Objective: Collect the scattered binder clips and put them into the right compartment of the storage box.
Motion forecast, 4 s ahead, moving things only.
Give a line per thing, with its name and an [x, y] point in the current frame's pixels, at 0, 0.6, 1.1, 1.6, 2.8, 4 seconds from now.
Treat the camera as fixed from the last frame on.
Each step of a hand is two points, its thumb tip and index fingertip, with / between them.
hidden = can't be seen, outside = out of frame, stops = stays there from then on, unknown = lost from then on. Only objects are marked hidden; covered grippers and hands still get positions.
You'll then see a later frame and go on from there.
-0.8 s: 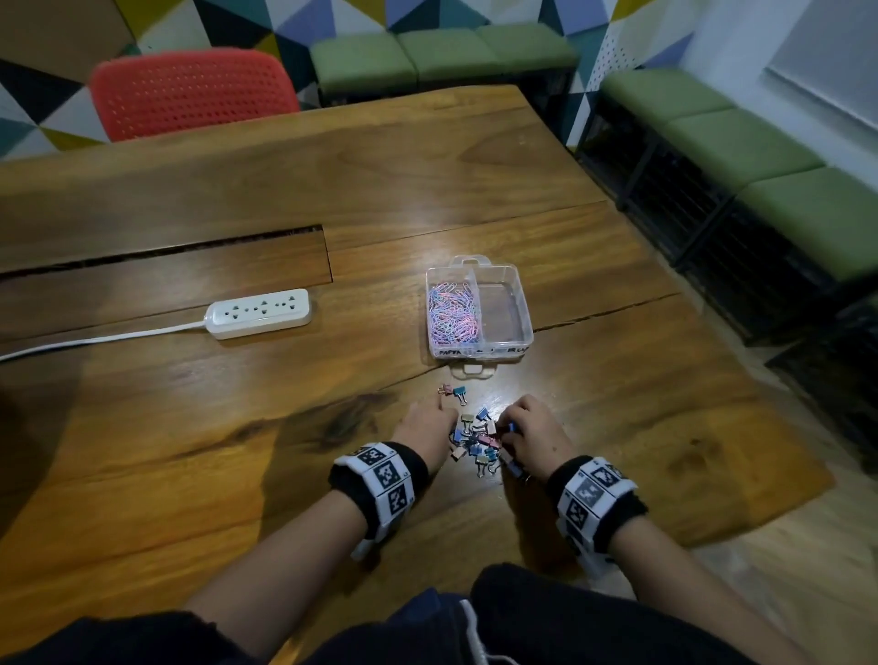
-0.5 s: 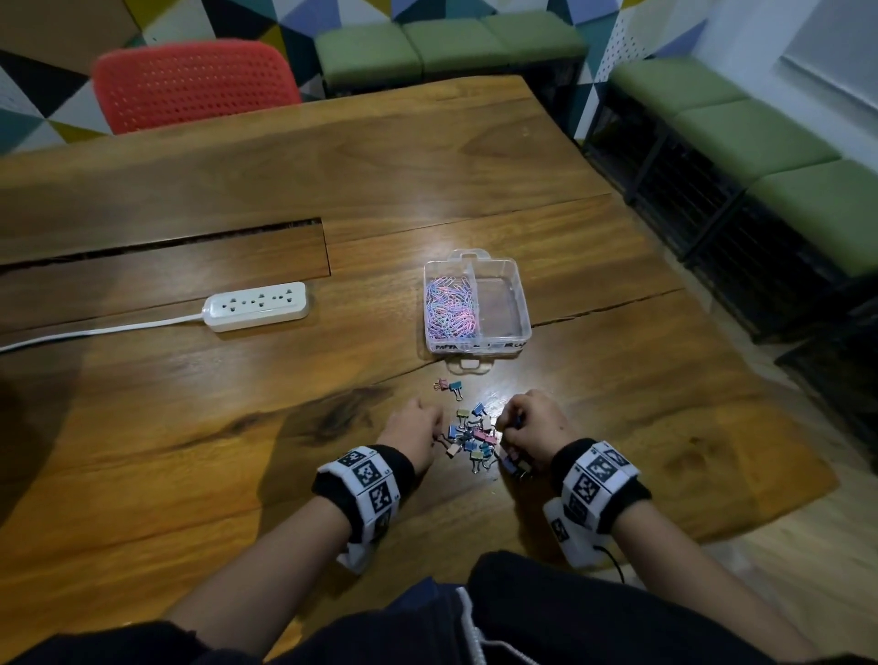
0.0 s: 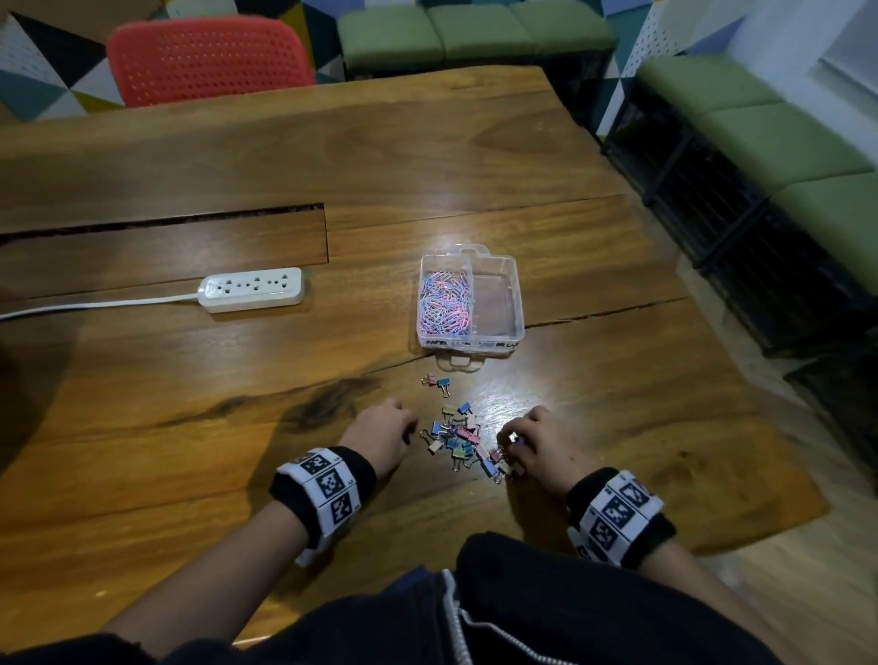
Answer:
teal binder clip: [443, 385] [483, 317] [494, 320] [494, 320] [494, 320] hidden
left hand: [407, 431]/[416, 418] [475, 321]/[483, 322] [436, 413]/[472, 379] [417, 412]/[440, 372] [434, 457]/[443, 443] [490, 315]/[492, 307]
right hand: [509, 437]/[500, 427] [510, 469]/[506, 452] [524, 474]/[524, 460] [507, 325]/[511, 326] [482, 404]/[481, 396] [476, 475]/[457, 412]

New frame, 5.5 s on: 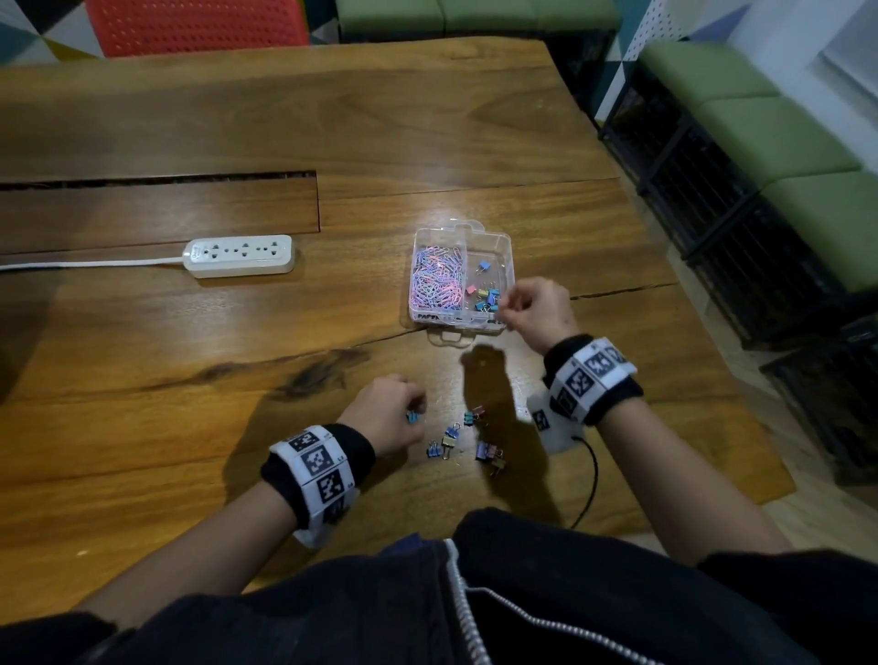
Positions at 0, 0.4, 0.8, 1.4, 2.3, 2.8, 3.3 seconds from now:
teal binder clip: [412, 417] [470, 307] hidden hidden hidden hidden hidden
left hand: [428, 421]/[428, 407] [474, 314]/[477, 303] [479, 303]/[502, 281] [465, 460]/[472, 402] [440, 439]/[447, 434] [460, 309]/[467, 301] [484, 283]/[492, 282]
right hand: [499, 312]/[498, 312] [508, 351]/[500, 328] [476, 488]/[474, 400] [490, 436]/[476, 415] [502, 327]/[502, 326] [485, 285]/[484, 271] [511, 344]/[506, 337]

